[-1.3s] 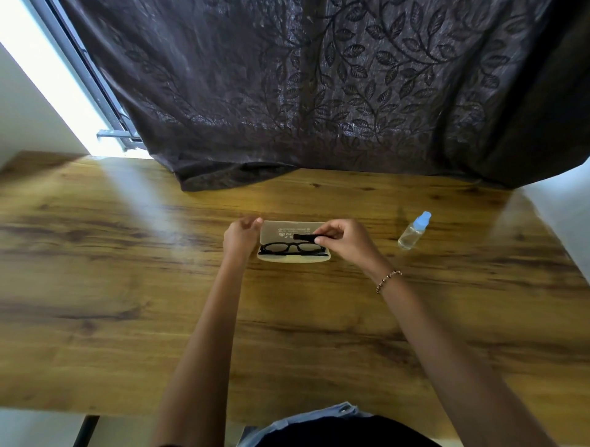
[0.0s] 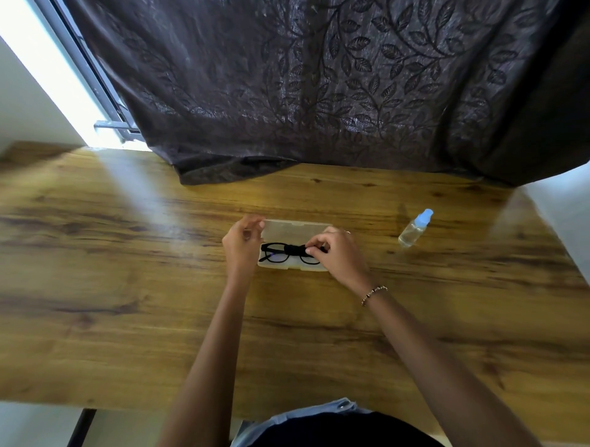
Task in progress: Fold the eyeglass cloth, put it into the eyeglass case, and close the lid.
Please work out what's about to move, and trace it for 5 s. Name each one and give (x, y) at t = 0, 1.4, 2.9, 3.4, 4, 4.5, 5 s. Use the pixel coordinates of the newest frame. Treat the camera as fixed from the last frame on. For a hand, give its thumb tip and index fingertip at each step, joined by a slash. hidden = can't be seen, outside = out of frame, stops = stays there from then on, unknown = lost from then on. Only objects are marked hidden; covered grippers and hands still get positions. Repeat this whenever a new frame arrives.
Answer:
translucent plastic eyeglass case: (295, 249) (295, 261) (309, 239) (314, 234) (338, 226) stops
left hand: (261, 222)/(263, 218) (257, 257)/(258, 243) (287, 244)/(291, 223) (295, 240)/(289, 213) (314, 227)/(311, 204) (313, 239)/(309, 210) (316, 241)/(313, 211)
right hand: (306, 247)/(306, 246) (324, 262)/(323, 253) (328, 248)/(323, 221) (337, 248)/(336, 219) (350, 238)/(358, 211) (348, 240)/(358, 210) (399, 221)/(429, 192)

